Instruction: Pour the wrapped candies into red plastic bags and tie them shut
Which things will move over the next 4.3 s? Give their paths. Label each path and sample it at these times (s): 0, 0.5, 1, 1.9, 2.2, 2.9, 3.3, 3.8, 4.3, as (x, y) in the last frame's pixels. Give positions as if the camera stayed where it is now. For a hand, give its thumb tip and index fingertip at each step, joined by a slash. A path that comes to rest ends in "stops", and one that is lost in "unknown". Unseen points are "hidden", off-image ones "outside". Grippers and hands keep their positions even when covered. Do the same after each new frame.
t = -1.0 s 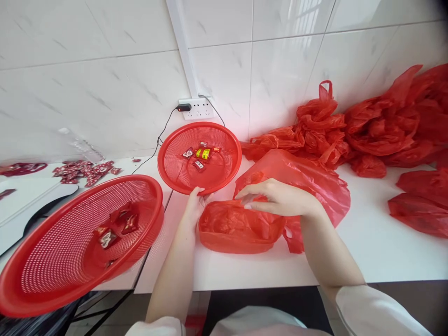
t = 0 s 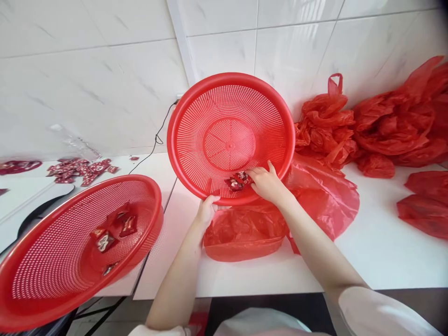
red plastic colander basket: (230, 139) (229, 143) (226, 142) (221, 143) (236, 143) (234, 143) (225, 144) (227, 144) (231, 144)
yellow and red candy packet: (244, 159) (261, 158) (254, 164) (256, 232) stops
red and white wrapped candies: (234, 183) (234, 183) (234, 183) (234, 183) (239, 188) (246, 179) (243, 203) (233, 235) (233, 235)
small dark red wrapped candy: (200, 169) (200, 169) (200, 169) (200, 169) (200, 169) (200, 169) (200, 169) (200, 169) (241, 179)
right hand: (255, 179)/(245, 173) (265, 157)/(254, 161) (260, 161)/(254, 171) (244, 202)/(241, 205) (232, 197)/(234, 176) (243, 177)/(239, 172) (240, 193)/(232, 205) (234, 203)/(228, 216) (239, 178)/(232, 175)

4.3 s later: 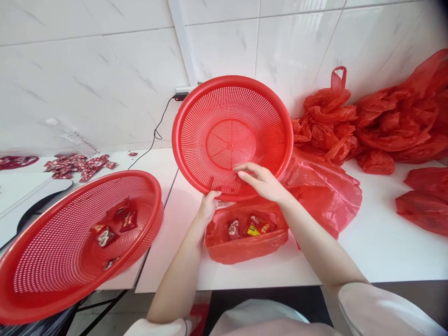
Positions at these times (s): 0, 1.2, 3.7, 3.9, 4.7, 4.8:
red plastic colander basket: (232, 139) (220, 140) (73, 226) stops
red plastic colander basket: (81, 244) (81, 244) hidden (195, 154) stops
small dark red wrapped candy: (242, 175) (237, 222) (237, 222) (237, 222) (237, 222) hidden
left hand: (221, 192)/(225, 185) (211, 187)/(214, 183) unknown
right hand: (240, 174)/(233, 170) (255, 161)/(267, 137) (152, 245)/(153, 222) (216, 223)/(204, 209) (286, 194)/(293, 202) (291, 180)/(289, 186)

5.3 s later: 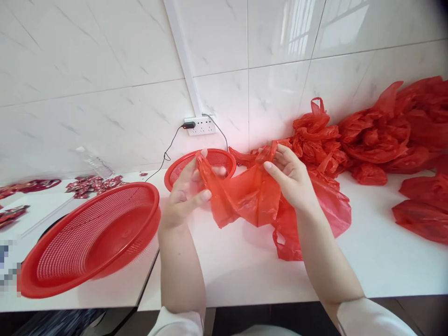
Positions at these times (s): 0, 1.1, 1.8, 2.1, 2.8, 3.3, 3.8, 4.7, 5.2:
red plastic bag: (244, 196) (238, 200) (240, 214) (252, 211) (240, 207) (228, 227) (299, 275) (376, 196) (376, 196)
red plastic bag: hidden hidden hidden hidden hidden (270, 195) (270, 195) (273, 204) (273, 212)
left hand: (212, 193)/(207, 159) (223, 166)/(237, 164) (234, 186)/(248, 186) (224, 180)/(243, 176) (202, 184)/(201, 198) (215, 194)/(214, 189) (221, 194)/(218, 189) (252, 208)/(253, 207) (259, 205)/(261, 202)
right hand: (266, 164)/(266, 145) (265, 171)/(263, 172) (238, 189)/(230, 177) (249, 174)/(242, 180) (284, 183)/(280, 190) (226, 235)/(225, 219) (329, 246)/(293, 242) (290, 219)/(283, 213) (279, 215)/(278, 218)

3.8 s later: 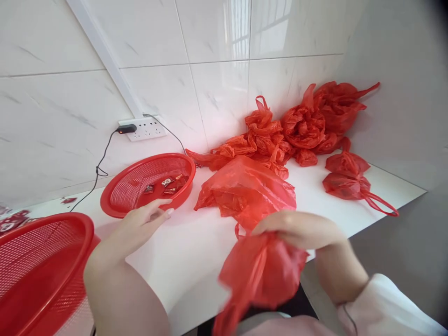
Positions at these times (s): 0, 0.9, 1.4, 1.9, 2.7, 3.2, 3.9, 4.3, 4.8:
red plastic bag: (262, 271) (311, 179) stops
red plastic bag: (227, 196) (233, 206) (235, 214) (226, 211) (184, 197) (194, 225) (200, 229) (193, 227) (196, 230)
left hand: (175, 210)/(174, 203) (213, 216)/(216, 213) (222, 209)/(225, 204) (195, 195)/(208, 187) (178, 180)/(172, 205) (181, 215)/(189, 212) (183, 248)/(187, 235) (160, 210)/(160, 206) (161, 201)/(177, 212)
right hand: (282, 233)/(254, 240) (252, 215)/(245, 211) (241, 215)/(241, 218) unknown

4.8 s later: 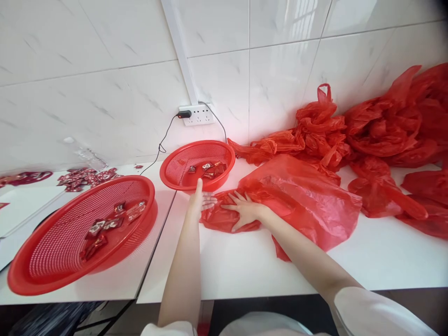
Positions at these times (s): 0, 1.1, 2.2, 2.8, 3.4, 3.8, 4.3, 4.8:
red plastic colander basket: (197, 165) (218, 141) (219, 134) (202, 129) (199, 134) (234, 133) (211, 132) (188, 135)
dark red wrapped candies: (193, 170) (193, 170) (232, 196) (220, 225) stops
red candy packet: (218, 169) (218, 169) (218, 169) (239, 178) hidden hidden hidden (235, 206)
red candy with white label: (206, 166) (206, 166) (206, 166) (206, 166) (206, 166) (231, 176) (224, 188) (221, 212)
left hand: (203, 179)/(214, 192) (217, 195)/(215, 192) (213, 195)/(213, 192) (209, 194)/(206, 184) (210, 193)/(212, 185) (219, 195)/(222, 188) (212, 192)/(213, 185) (202, 189)/(203, 182)
right hand: (233, 235)/(222, 206) (240, 191)/(236, 167) (245, 192)/(226, 192) (240, 183)/(235, 169) (232, 188)/(227, 179) (231, 190)/(229, 174) (231, 197)/(220, 188) (243, 178)/(242, 180)

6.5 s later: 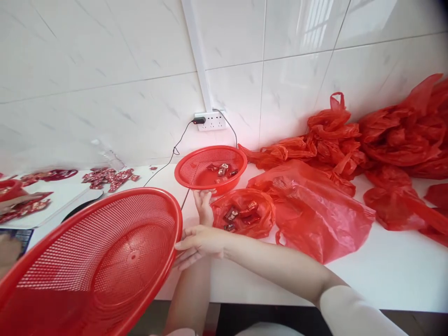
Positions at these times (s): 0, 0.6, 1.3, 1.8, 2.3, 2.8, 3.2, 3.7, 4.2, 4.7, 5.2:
red plastic colander basket: (94, 266) (114, 224) stops
red plastic bag: (242, 215) (242, 215) (242, 215) (243, 202) (253, 206) (244, 197) (243, 188) (244, 193) (255, 203) (254, 215) (247, 209)
left hand: (209, 190)/(206, 187) (207, 192)/(203, 189) (216, 222)/(209, 216) (185, 182)/(185, 185) (212, 190)/(210, 189) (198, 157)/(205, 166) (190, 155)/(202, 157) (221, 176)/(215, 171) (262, 203)/(262, 180) (263, 184)/(265, 204) (246, 169)/(258, 171)
right hand: (168, 250)/(171, 251) (155, 239)/(160, 231) (280, 223)/(274, 224) (294, 168)/(290, 170) (291, 162)/(291, 173) (291, 163)/(289, 171) (286, 161)/(277, 163) (277, 170)/(273, 158) (271, 180)/(263, 177) (264, 186)/(252, 181) (276, 165)/(268, 169)

